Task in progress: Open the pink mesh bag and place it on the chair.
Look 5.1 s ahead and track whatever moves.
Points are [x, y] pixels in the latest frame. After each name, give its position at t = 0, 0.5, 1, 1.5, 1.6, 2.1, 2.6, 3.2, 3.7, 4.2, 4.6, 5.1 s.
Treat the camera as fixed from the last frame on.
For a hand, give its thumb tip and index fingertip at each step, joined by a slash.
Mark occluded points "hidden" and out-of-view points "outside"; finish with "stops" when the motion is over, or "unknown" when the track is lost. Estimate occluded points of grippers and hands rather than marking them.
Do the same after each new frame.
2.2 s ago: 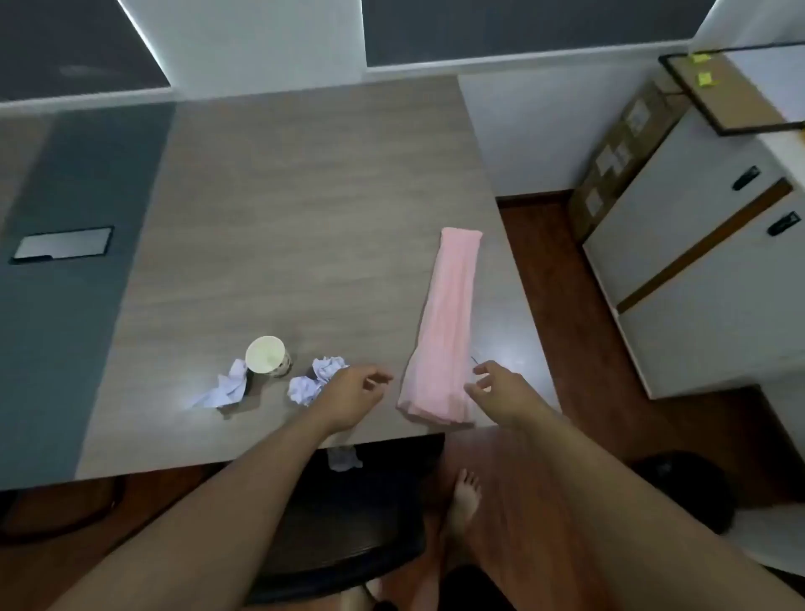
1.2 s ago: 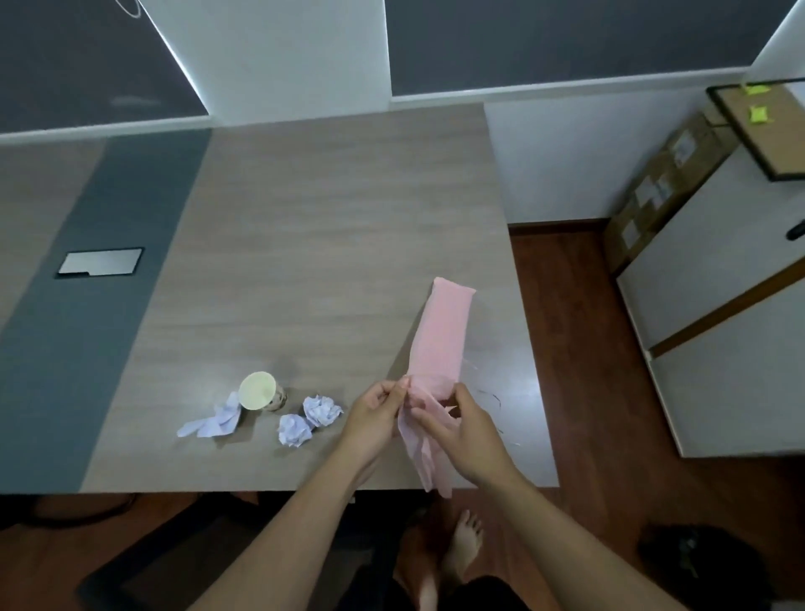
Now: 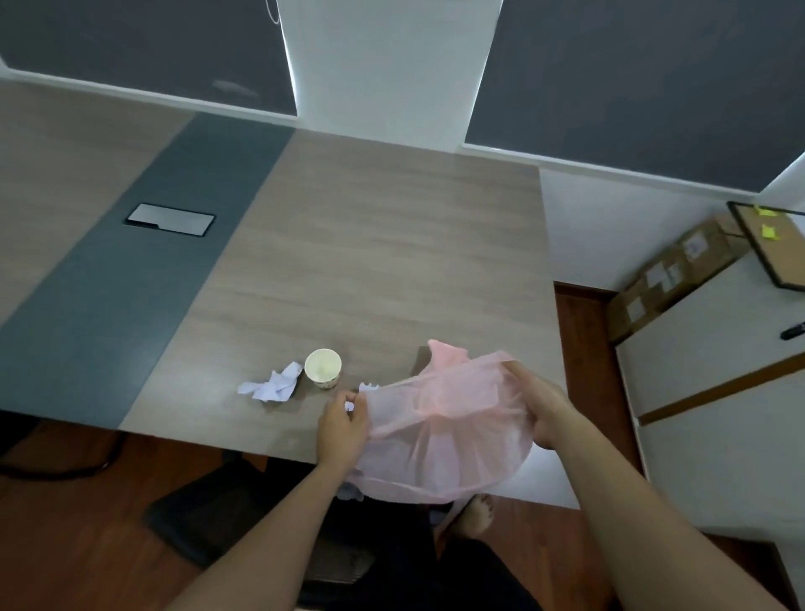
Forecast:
pink mesh bag: [440, 426] [444, 442] [445, 446] [423, 427] [429, 428] [460, 424] [473, 419] [452, 396] [417, 410] [394, 409] stops
crumpled white paper ball: [347, 408] [347, 408] [356, 408] [445, 434] [443, 439] [477, 417] [484, 411] [473, 409] [454, 416] [435, 423] [420, 428] hidden
crumpled white paper ball: [369, 388] [369, 388] [369, 388] [369, 388] [369, 388] [383, 383] [396, 378] [452, 397] [418, 412] [414, 409] stops
elongated crumpled white paper: [274, 385] [274, 385] [274, 385] [274, 385] [274, 385] [274, 385] [274, 385] [274, 385] [274, 385] [276, 383] [285, 421] [386, 421]
left hand: [360, 396]/[360, 411] [356, 420]/[344, 409] [342, 401]/[343, 412] [439, 412]/[429, 430] [437, 417]/[428, 433] [430, 365]/[435, 382] [402, 387]/[397, 385] [460, 405]/[459, 393] [397, 405]/[396, 407] [297, 397]/[291, 377] [299, 432]/[287, 424] [385, 407]/[384, 414]
right hand: [491, 362]/[494, 385] [482, 385]/[481, 406] [482, 385]/[477, 405] [478, 374]/[454, 389] [485, 374]/[460, 387] [526, 370]/[507, 385] [536, 367]/[512, 383] [505, 351]/[484, 369] [477, 365]/[458, 376] [447, 361]/[435, 374] [449, 362]/[433, 379] [442, 362]/[427, 383]

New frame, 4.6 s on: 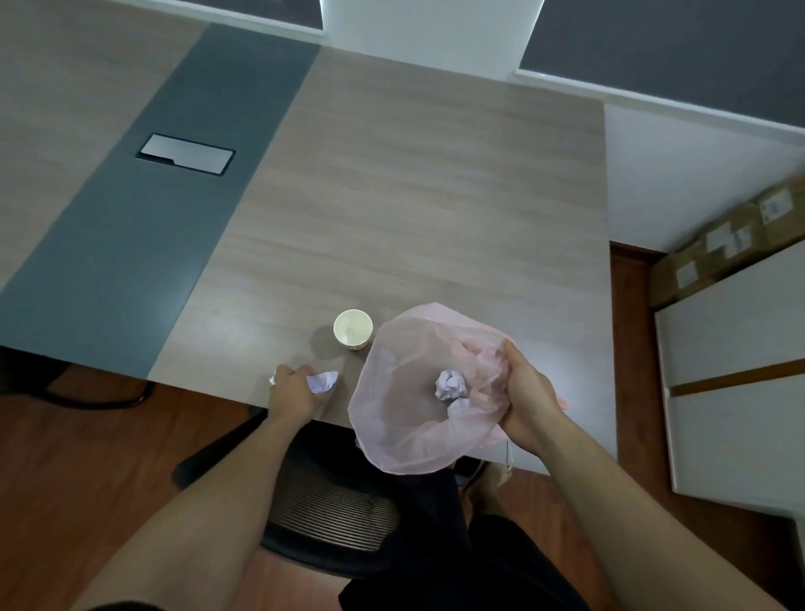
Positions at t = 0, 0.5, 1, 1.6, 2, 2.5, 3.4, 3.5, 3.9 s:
pink mesh bag: [428, 388] [431, 385] [435, 387] [436, 387] [440, 376] [402, 355] [315, 346] [303, 336] [228, 242]
crumpled white paper ball: [450, 384] [451, 400] [463, 401] [465, 392] [464, 398] hidden hidden hidden hidden
elongated crumpled white paper: [312, 380] [421, 395] [430, 416] [432, 414] [428, 405] hidden hidden hidden hidden
patterned paper cup: [353, 330] [353, 330] [353, 330] [354, 335] [400, 324] [410, 392] [318, 407] [295, 391] [193, 281]
left hand: [328, 396]/[315, 386] [423, 383]/[420, 388] [436, 392]/[420, 384] [364, 353]/[360, 321] [386, 343]/[378, 322] [424, 407]/[420, 402] [204, 339]/[206, 382] [170, 313]/[183, 359] [10, 180]/[45, 247]
right hand: [499, 340]/[476, 355] [492, 341]/[469, 359] [506, 342]/[478, 359] [520, 344]/[490, 361] [510, 328]/[482, 340] [483, 312]/[457, 319] [363, 265]/[355, 276] [358, 255]/[356, 272] [256, 166]/[253, 185]

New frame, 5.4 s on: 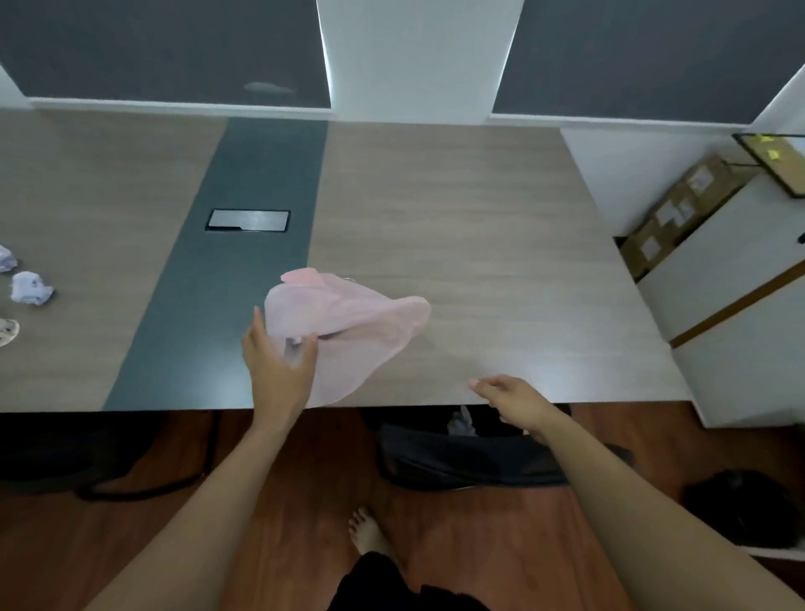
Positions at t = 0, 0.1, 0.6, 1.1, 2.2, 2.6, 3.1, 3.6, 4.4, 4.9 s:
pink mesh bag: [340, 330] [333, 340] [333, 340] [333, 340] [333, 340] [333, 340] [333, 340] [336, 339] [468, 381] [564, 471]
patterned paper cup: hidden hidden [321, 333] [321, 333] [321, 333] [321, 333] [321, 333] [357, 350] [425, 381] [543, 475]
black office chair: [484, 454] [484, 454] [490, 459] [481, 457] [476, 589] [490, 603] outside stops
left hand: [312, 337]/[259, 314] [330, 357]/[296, 328] [431, 486]/[438, 450] [430, 475]/[439, 452] outside outside [355, 420]/[367, 406] [334, 346]/[329, 316] [430, 322]/[432, 344] [530, 401]/[511, 435]
right hand: [467, 380]/[476, 385] [475, 409]/[482, 417] [512, 490]/[503, 454] [529, 481]/[508, 463] outside outside [486, 549]/[477, 539] [383, 383]/[388, 387] [524, 408]/[504, 413] [648, 537]/[624, 530]

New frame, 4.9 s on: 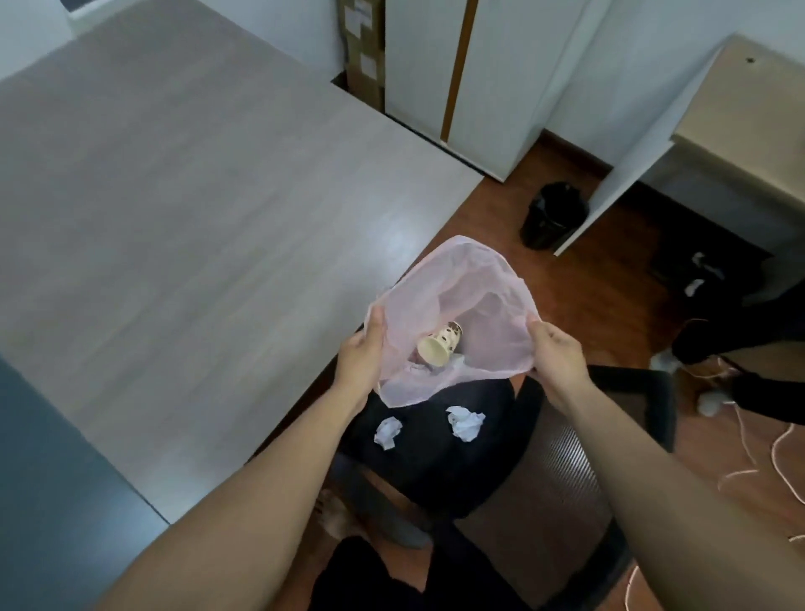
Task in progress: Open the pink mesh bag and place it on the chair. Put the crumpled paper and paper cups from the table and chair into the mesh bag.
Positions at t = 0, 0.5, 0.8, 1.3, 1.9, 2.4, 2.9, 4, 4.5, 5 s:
pink mesh bag: [450, 321] [416, 339] [417, 351] [426, 354] [438, 343] [429, 356] [429, 371] [429, 358] [431, 369] [436, 367]
patterned paper cup: [439, 345] [447, 343] [411, 336] [416, 342] [419, 341] [417, 345] [413, 349] [404, 346] [405, 348] [413, 356]
large crumpled white paper: [465, 423] [465, 423] [465, 423] [465, 423] [458, 418] [423, 441] [423, 366] [411, 370] [409, 372] hidden
small crumpled white paper: [387, 432] [387, 432] [387, 432] [387, 432] [387, 432] [387, 432] [387, 432] [383, 434] [398, 434] [416, 382]
left hand: [379, 305]/[392, 343] [360, 353]/[368, 352] [356, 351]/[362, 355] [370, 348]/[379, 345] [378, 335]/[388, 333] [362, 346]/[373, 348] [363, 362]/[375, 371] [359, 350]/[368, 342] [363, 363]/[373, 353] [375, 380]/[386, 366]
right hand: [530, 317]/[515, 327] [483, 316]/[474, 324] [477, 316]/[470, 322] [515, 369]/[482, 372] [455, 432]/[455, 419] [418, 435]/[421, 432] [431, 363]/[427, 353] [388, 442]/[377, 420] [401, 444]/[396, 424] [417, 405]/[425, 370]

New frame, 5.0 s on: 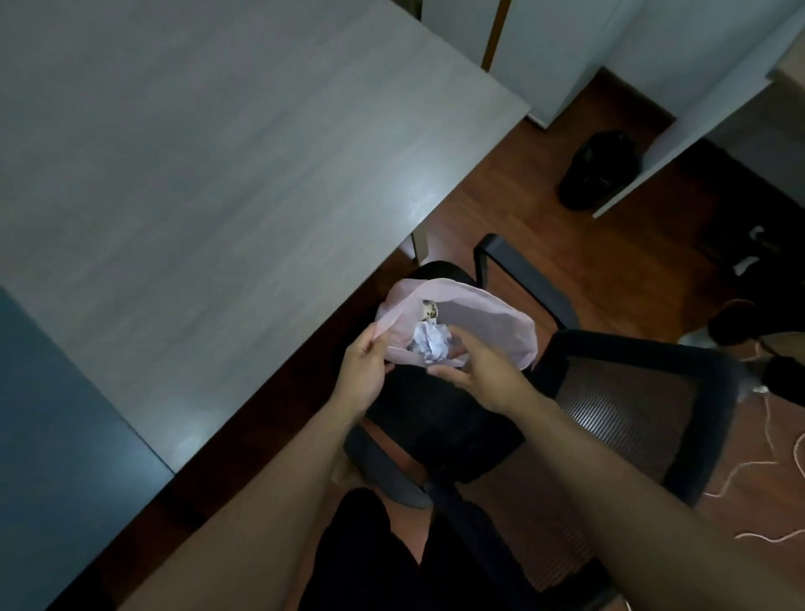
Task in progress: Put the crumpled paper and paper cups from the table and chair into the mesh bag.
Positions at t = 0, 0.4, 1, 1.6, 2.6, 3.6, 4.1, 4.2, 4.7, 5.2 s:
pink mesh bag: [455, 325] [412, 356] [338, 304] [153, 164] [197, 268] stops
patterned paper cup: [430, 310] hidden hidden [118, 169] hidden hidden hidden hidden hidden hidden
black office chair: [522, 428] [522, 428] [522, 428] [522, 428] [522, 428] [512, 414] [501, 411] [497, 408] [456, 373] [405, 340]
left hand: [385, 333]/[398, 319] [370, 333]/[390, 320] [117, 240]/[177, 222] outside [163, 419]/[163, 375] [680, 603]/[576, 528] [640, 579]/[541, 513] [607, 560]/[531, 512] [467, 481]/[456, 460] [365, 405]/[369, 394]
right hand: [430, 366]/[443, 327] [466, 357]/[475, 338] [466, 298]/[473, 320] [277, 134]/[284, 124] [387, 332]/[385, 311] [645, 475]/[640, 462] [613, 451]/[627, 456] [599, 446]/[614, 449] [529, 387]/[541, 391] [438, 314]/[451, 321]

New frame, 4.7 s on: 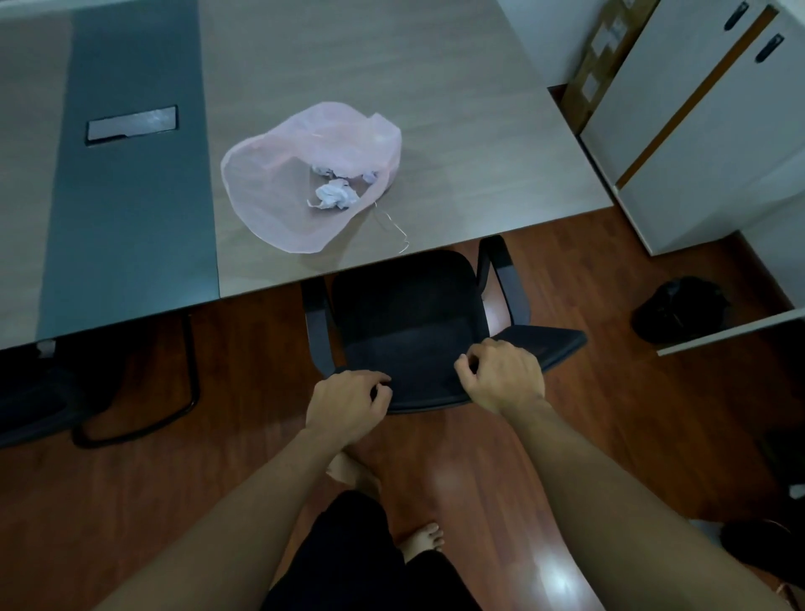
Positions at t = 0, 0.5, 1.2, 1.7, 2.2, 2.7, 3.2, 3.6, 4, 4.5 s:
pink mesh bag: [312, 174] [312, 174] [312, 174] [312, 174] [325, 174] [227, 176] [68, 248] outside outside outside
black office chair: [428, 334] [410, 296] [400, 262] [389, 235] [389, 235] [389, 235] [389, 235] [389, 235] hidden hidden
left hand: [384, 378]/[387, 374] [353, 297]/[361, 301] [354, 271]/[356, 276] [286, 232]/[270, 262] [272, 220]/[278, 225] [171, 234]/[192, 229] outside/[5, 321] outside outside outside
right hand: [465, 353]/[475, 371] [435, 275]/[443, 291] [426, 253]/[433, 265] [379, 125]/[392, 137] [365, 157]/[367, 157] [246, 102]/[260, 128] [68, 149]/[107, 183] outside outside outside

